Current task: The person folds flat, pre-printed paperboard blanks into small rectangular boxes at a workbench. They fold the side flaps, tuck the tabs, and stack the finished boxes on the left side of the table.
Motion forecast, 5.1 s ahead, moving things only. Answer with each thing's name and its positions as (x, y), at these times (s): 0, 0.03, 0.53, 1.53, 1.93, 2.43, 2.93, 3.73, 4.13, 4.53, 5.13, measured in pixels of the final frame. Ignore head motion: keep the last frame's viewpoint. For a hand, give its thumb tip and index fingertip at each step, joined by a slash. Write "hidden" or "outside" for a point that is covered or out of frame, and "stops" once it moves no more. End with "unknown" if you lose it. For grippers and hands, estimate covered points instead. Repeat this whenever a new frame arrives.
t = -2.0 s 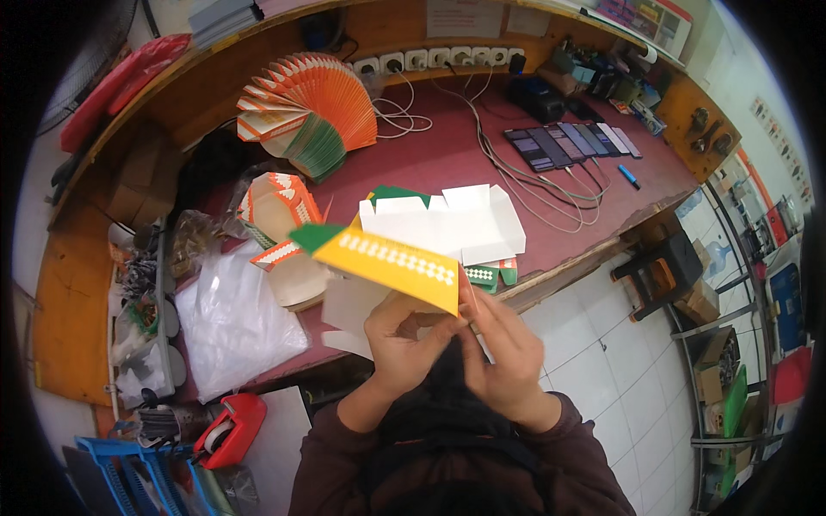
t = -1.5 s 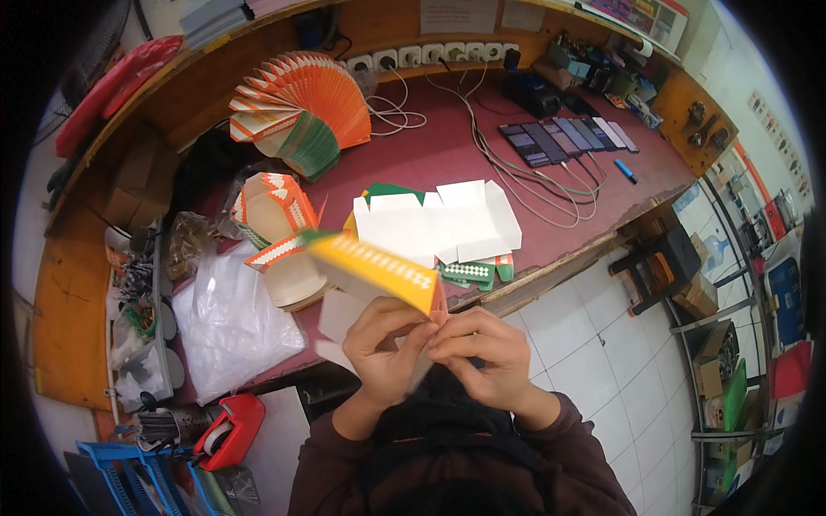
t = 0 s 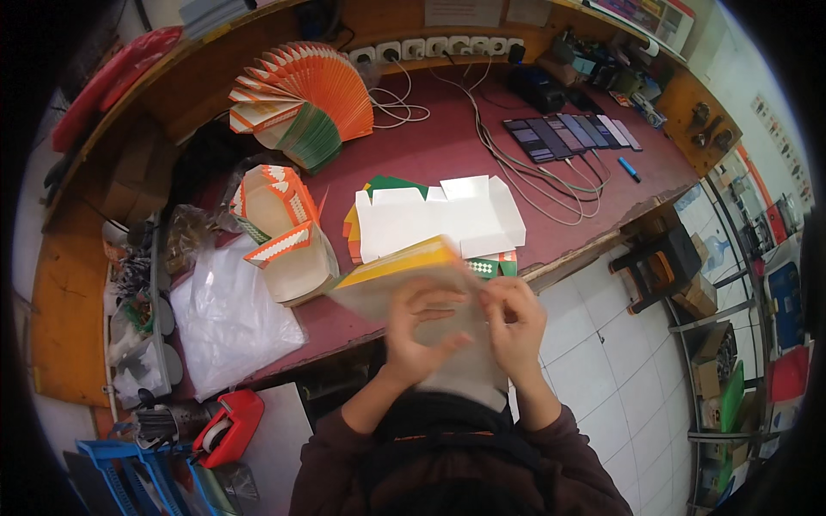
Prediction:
orange, yellow and green paperboard box: (432, 310) (432, 310) (424, 272) (412, 280) (393, 287) (379, 291) (451, 325) (425, 332) (408, 321) (432, 265) (415, 295)
left hand: (460, 319)/(447, 306) (475, 326)/(458, 313) (466, 304)/(462, 292) (490, 333)/(482, 325) (461, 296)/(470, 294) (466, 313)/(467, 295) (426, 311)/(444, 274) (460, 332)/(460, 322) (447, 326)/(439, 299) (366, 279)/(381, 253) (456, 309)/(449, 292)
right hand: (473, 303)/(480, 296) (480, 300)/(483, 297) (496, 285)/(499, 280) (493, 288)/(495, 287) (487, 300)/(490, 291) (475, 323)/(476, 302) (487, 314)/(500, 298) (468, 322)/(474, 318) (454, 333)/(450, 308) (496, 301)/(505, 288) (488, 300)/(495, 299)

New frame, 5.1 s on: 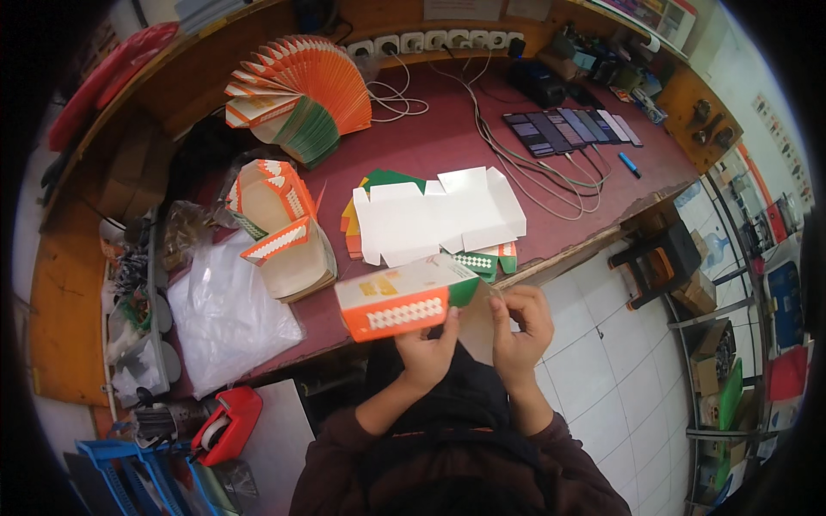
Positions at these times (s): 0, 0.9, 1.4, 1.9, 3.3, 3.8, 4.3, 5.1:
orange, yellow and green paperboard box: (413, 297) (410, 297) (419, 271) (392, 315) (446, 386) (422, 360) (298, 218) (286, 250)
left hand: (454, 311)/(448, 294) (422, 292)/(419, 275) (467, 319)/(461, 315) (459, 317)/(464, 304) (424, 340)/(428, 347) (399, 346)/(421, 357) (271, 263)/(269, 232) (271, 291)/(242, 294)
right hand: (487, 302)/(494, 301) (471, 318)/(475, 280) (484, 295)/(476, 291) (468, 306)/(474, 299) (472, 352)/(473, 352) (450, 325)/(437, 333) (317, 224)/(326, 212) (480, 222)/(505, 197)

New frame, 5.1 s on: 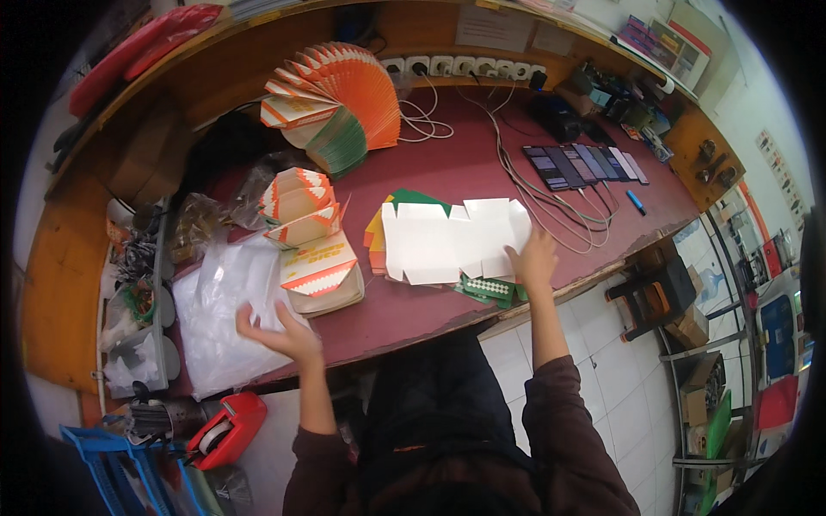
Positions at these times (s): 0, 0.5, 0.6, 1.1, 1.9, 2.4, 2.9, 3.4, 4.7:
orange, yellow and green paperboard blank: (456, 241) (456, 234) (458, 233) (479, 248) (462, 317) (456, 319) (457, 297) (453, 285) (445, 279)
left hand: (291, 298)/(260, 298) (449, 287)/(445, 264) (461, 282)/(456, 260) (465, 266)/(468, 254) (479, 337)/(475, 330) (482, 335)/(474, 303) (443, 293)/(439, 290) (495, 330)/(487, 327) (497, 335)/(494, 331)
right hand: (498, 249)/(523, 227) (527, 242)/(529, 244) (523, 238)/(523, 242) (518, 292)/(524, 277) (493, 328)/(498, 325) (492, 336)/(494, 324) (483, 332)/(490, 299) (518, 303)/(517, 301) (528, 317)/(529, 309)

